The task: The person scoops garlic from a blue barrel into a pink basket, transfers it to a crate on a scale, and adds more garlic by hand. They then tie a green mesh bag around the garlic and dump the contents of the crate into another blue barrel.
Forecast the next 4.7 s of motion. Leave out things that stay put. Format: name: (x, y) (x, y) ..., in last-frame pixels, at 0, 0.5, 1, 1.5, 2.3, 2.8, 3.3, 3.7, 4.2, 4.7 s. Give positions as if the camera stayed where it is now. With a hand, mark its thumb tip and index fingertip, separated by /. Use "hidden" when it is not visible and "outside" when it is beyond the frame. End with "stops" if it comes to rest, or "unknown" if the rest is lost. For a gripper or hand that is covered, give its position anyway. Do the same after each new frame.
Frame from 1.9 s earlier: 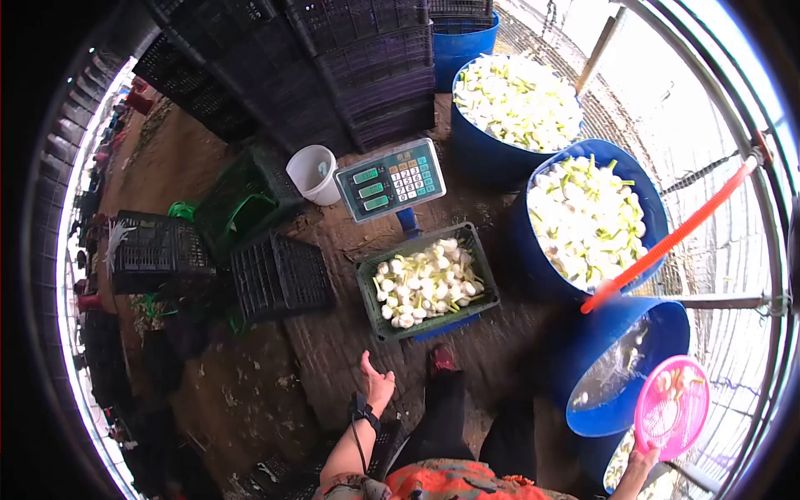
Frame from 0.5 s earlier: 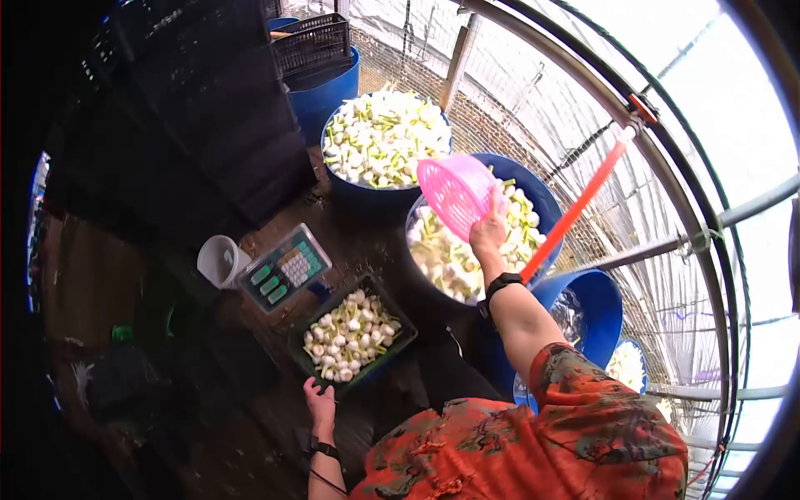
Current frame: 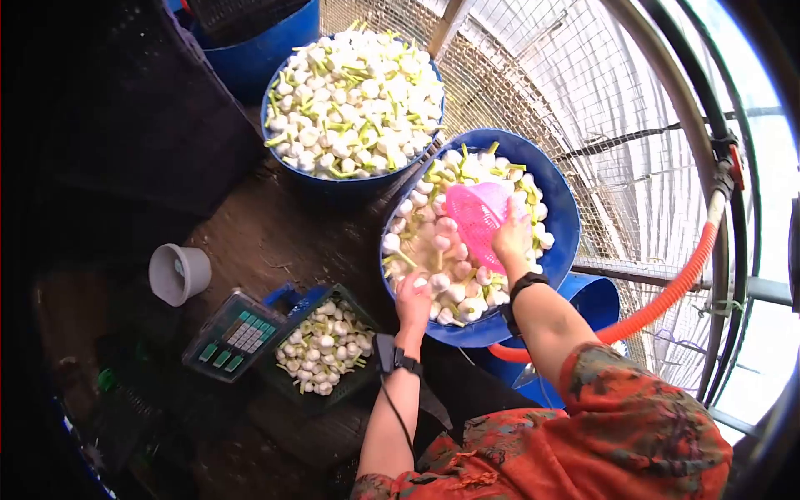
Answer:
pink plastic basket: (482, 222) (480, 207) (481, 207) (482, 206) (480, 197) (442, 222) (463, 223) (461, 227) (461, 209) (464, 221)
left hand: (430, 287)/(418, 273) (442, 261)/(443, 258) (427, 279)/(425, 281) (399, 270)/(393, 266) (485, 143)/(479, 136) (403, 249)/(392, 259) (390, 253)/(374, 241) (393, 262)/(378, 253) (394, 266)/(374, 249) (393, 267)/(372, 251)
right hand: (506, 231)/(516, 198) (511, 192)/(505, 174) (510, 190)/(502, 172) (507, 189)/(499, 174) (491, 204)/(495, 183) (456, 241)/(460, 222) (477, 234)/(473, 230) (479, 235)/(476, 235) (476, 226)/(479, 219) (466, 257)/(470, 262)

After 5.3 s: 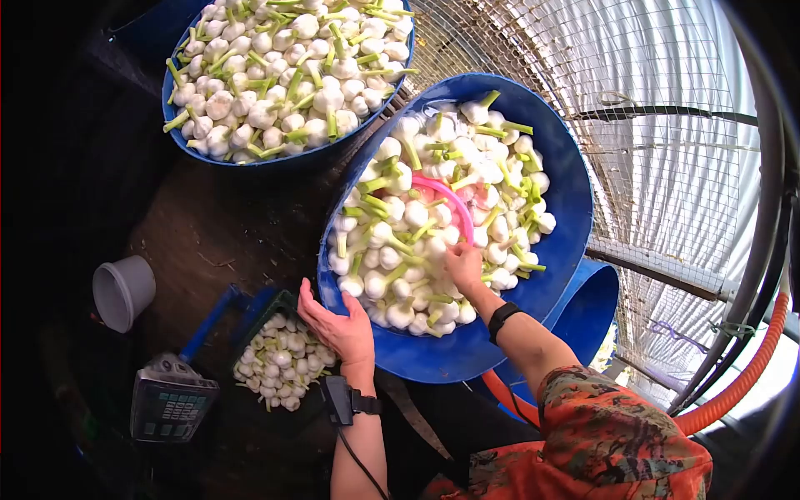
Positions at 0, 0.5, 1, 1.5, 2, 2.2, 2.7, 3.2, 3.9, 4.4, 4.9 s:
pink plastic basket: (440, 203) (450, 206) (441, 203) (447, 200) (447, 200) (447, 200) (434, 200) (432, 221) (476, 230) (454, 313) (295, 453)
left hand: (341, 295)/(304, 280) (346, 294)/(311, 278) (345, 295)/(313, 278) (343, 294)/(315, 279) (344, 295)/(314, 280) (343, 295)/(315, 279) (342, 294)/(315, 278) (343, 295)/(316, 280) (339, 296)/(311, 282) (337, 353)/(315, 328) (285, 472)/(277, 449)
right hand: (451, 249)/(454, 255) (556, 85)/(548, 82) (448, 217)/(457, 207) (470, 127)/(475, 127) (493, 89)/(491, 91) (508, 110)/(515, 108) (454, 215)/(454, 202) (477, 221)/(460, 209) (536, 232)/(513, 213) (544, 248)/(509, 228) (342, 398)/(336, 390)

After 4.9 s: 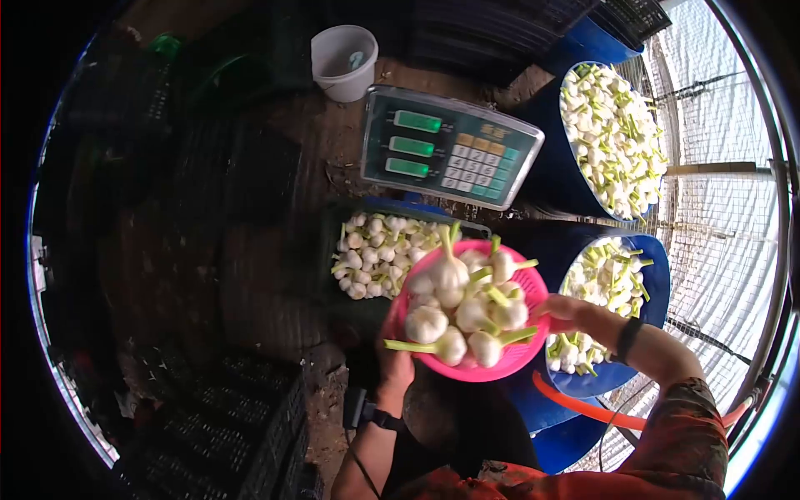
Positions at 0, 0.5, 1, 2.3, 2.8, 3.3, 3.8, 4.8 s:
pink plastic basket: (475, 311) (410, 341) (412, 368) (430, 362) (440, 356) (386, 362) (321, 384) (350, 383)
handful of garlic bulbs: hidden hidden hidden hidden (555, 269) (594, 295) (432, 264) hidden
left hand: (404, 320)/(402, 298) (361, 312)/(359, 319) (352, 352)/(348, 360) (387, 394)/(384, 380) (405, 388)/(400, 376) (344, 409)/(340, 392) (286, 426)/(280, 413) (315, 425)/(302, 408)
right hand: (529, 315)/(514, 309) (473, 316)/(469, 332) (474, 351)/(471, 363) (575, 245)/(559, 244) (569, 245)/(557, 247) (617, 295)/(603, 283) (447, 276)/(449, 266) (576, 294)/(576, 290)

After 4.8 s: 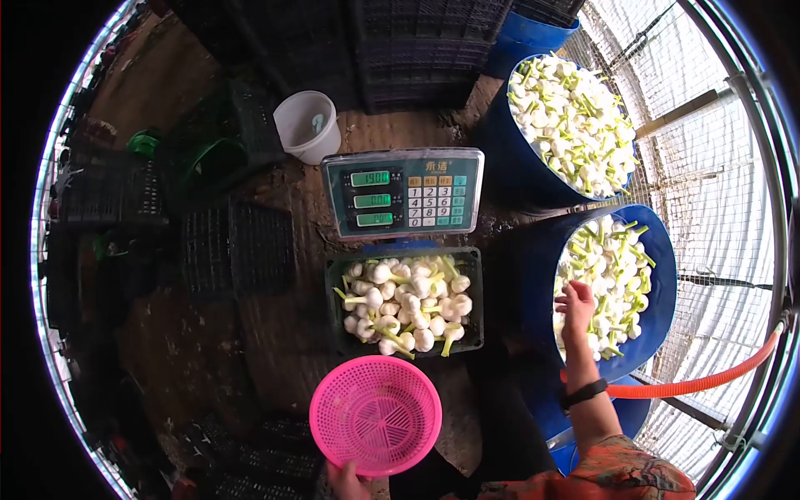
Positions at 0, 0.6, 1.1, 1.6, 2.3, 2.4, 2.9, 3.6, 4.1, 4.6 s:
pink plastic basket: (375, 416) (393, 408) (414, 400) (406, 402) (292, 424) (292, 428) (305, 421) (512, 334) (596, 272) (596, 272)
single garlic bulb: hidden hidden hidden (563, 308) (393, 356) (392, 351) hidden hidden hidden hidden
left hand: (351, 460)/(338, 447) (369, 453)/(351, 440) (392, 447)/(376, 433) (380, 447)/(372, 436) (275, 459)/(267, 446) (275, 462)/(268, 451) (280, 453)/(274, 441) (355, 428)/(354, 409) (346, 389)/(341, 379) (339, 304)/(334, 304)
right hand: (568, 286)/(569, 282) (538, 298)/(531, 295) (540, 272)/(530, 275) (571, 289)/(566, 289) (395, 318)/(395, 310) (394, 318)/(403, 315) (428, 352)/(450, 348) (522, 401)/(531, 370) (521, 330)/(514, 325) (476, 294)/(481, 300)

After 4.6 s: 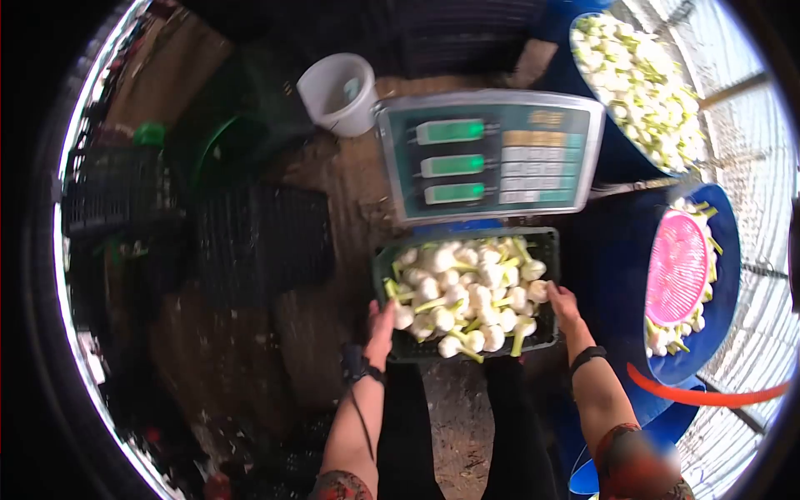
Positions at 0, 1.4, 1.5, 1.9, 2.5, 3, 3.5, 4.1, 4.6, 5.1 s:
dark green crate of garlic: (468, 295) (177, 240) (180, 243) (192, 240) (188, 245) (178, 244) stops
left hand: (391, 299)/(383, 299) (120, 274)/(138, 282) (123, 278)/(139, 285) (119, 277)/(102, 252) (122, 263)/(119, 255) (151, 312)/(140, 285) (130, 291)/(126, 278) (155, 325)/(152, 307) (128, 311)/(119, 302) (124, 280)/(119, 271)
right hand: (548, 282)/(551, 288) (201, 167)/(224, 180) (202, 170)/(226, 180) (198, 173)/(222, 178) (202, 173)/(228, 172) (181, 286)/(178, 275) (146, 241)/(152, 218) (142, 233)/(145, 233) (111, 212)/(115, 209) (128, 226)/(131, 220)

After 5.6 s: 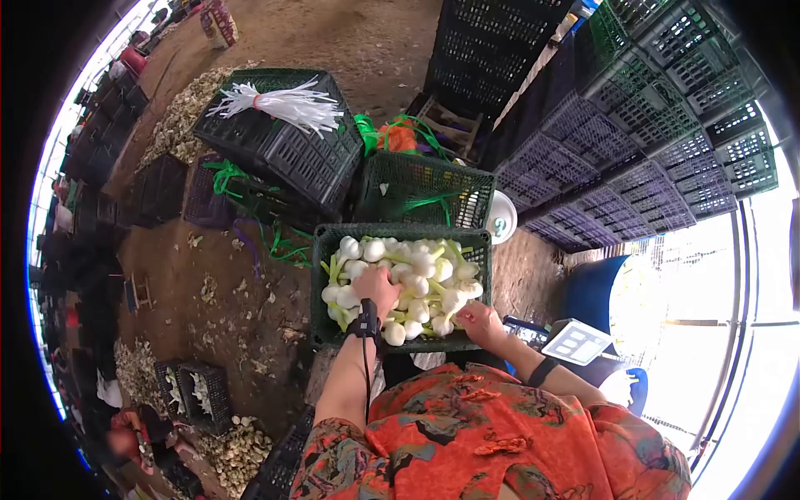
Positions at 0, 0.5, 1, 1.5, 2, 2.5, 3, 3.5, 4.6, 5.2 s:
left hand: (399, 283)/(387, 283) (395, 279)/(386, 282) (392, 284)/(389, 285) (382, 271)/(383, 268) (353, 287)/(347, 276) (384, 307)/(389, 288) (407, 339)/(404, 328) (416, 315)/(410, 292) (403, 288)/(395, 288) (396, 276)/(394, 279)
right hand: (459, 317)/(459, 315) (467, 327)/(467, 325) (484, 325)/(484, 324) (478, 309)/(478, 309) (421, 265)/(419, 247) (459, 287)/(461, 270) (454, 339)/(446, 321) (467, 293)/(463, 284) (458, 300)/(453, 290) (459, 303)/(457, 294)

